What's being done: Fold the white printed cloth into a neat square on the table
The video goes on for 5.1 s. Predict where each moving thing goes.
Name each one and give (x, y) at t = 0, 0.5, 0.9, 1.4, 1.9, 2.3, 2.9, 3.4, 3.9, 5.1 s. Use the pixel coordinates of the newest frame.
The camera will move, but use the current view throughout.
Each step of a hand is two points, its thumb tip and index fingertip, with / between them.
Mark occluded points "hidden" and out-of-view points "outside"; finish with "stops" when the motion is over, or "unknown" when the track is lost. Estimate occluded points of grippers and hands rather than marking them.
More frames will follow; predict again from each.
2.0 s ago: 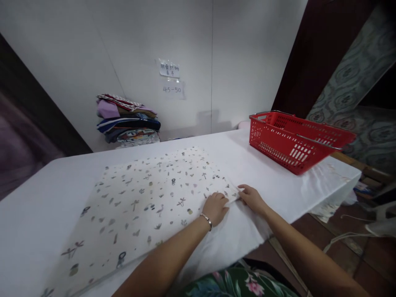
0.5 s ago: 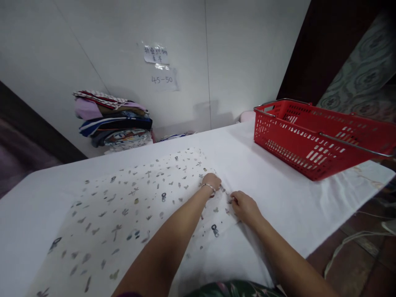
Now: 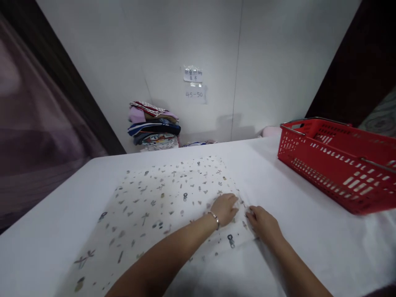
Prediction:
white printed cloth: (168, 206) (173, 210) (175, 211) (170, 214) (167, 216) (165, 218) (177, 208) stops
left hand: (237, 211)/(239, 201) (171, 234)/(165, 216) (116, 245)/(109, 234) (70, 282)/(67, 292) (77, 263)/(76, 273) (78, 263)/(72, 278) (134, 193)/(127, 188) (132, 176)/(134, 171) (127, 181)/(132, 180) (146, 173)/(149, 174)
right hand: (249, 213)/(249, 214) (231, 228)/(230, 210) (233, 226)/(232, 207) (223, 235)/(219, 215) (202, 221)/(202, 203) (177, 209)/(182, 195) (169, 178)/(175, 171) (185, 166)/(182, 163) (186, 168)/(182, 168) (179, 167)/(177, 167)

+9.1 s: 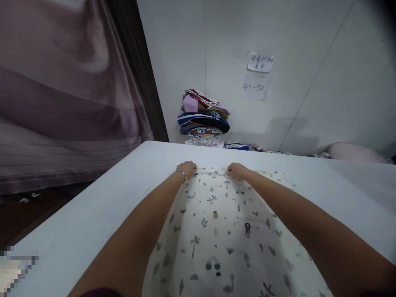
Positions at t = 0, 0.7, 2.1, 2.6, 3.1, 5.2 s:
white printed cloth: (228, 225) (228, 225) (233, 248) (224, 258) outside (263, 54)
left hand: (195, 169)/(196, 171) (194, 167)/(195, 167) outside unknown
right hand: (229, 174)/(228, 175) (230, 169)/(228, 169) (351, 278)/(351, 252) outside outside unknown

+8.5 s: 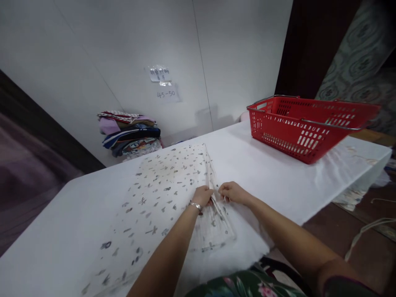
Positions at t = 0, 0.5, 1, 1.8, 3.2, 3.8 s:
left hand: (214, 191)/(212, 194) (204, 185)/(199, 190) (205, 187)/(201, 193) (212, 189)/(208, 194) (217, 191)/(214, 195) (210, 189)/(208, 194)
right hand: (220, 191)/(220, 193) (208, 161)/(208, 161) (205, 157)/(207, 157) (210, 168)/(209, 159) (219, 192)/(217, 180) (214, 170)/(213, 169)

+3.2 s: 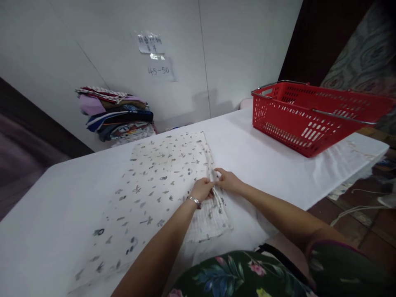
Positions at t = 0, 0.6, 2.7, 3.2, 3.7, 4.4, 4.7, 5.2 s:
white printed cloth: (162, 188) (165, 187) (175, 180) (174, 179) (173, 178) (166, 175) (167, 173) (168, 172)
left hand: (215, 183)/(212, 186) (208, 181)/(205, 186) (155, 161)/(154, 162) unknown
right hand: (217, 183)/(214, 171) (212, 160)/(211, 159) (205, 134)/(202, 133) (204, 132)/(204, 131) (200, 133)/(200, 131) (200, 137)/(198, 132) (201, 132)/(198, 129) (203, 137)/(202, 134)

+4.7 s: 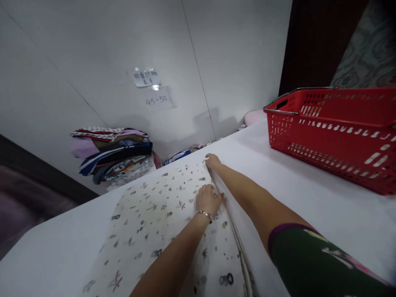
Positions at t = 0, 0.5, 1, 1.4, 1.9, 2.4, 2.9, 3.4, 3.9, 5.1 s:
white printed cloth: (167, 235) (168, 236) (157, 281) outside outside outside outside outside outside outside
left hand: (221, 193)/(214, 189) (222, 208)/(220, 205) outside outside outside outside outside outside outside outside
right hand: (208, 162)/(205, 158) (211, 169)/(209, 165) (221, 206)/(224, 203) (251, 274)/(251, 263) outside outside outside outside outside (242, 258)/(236, 250)

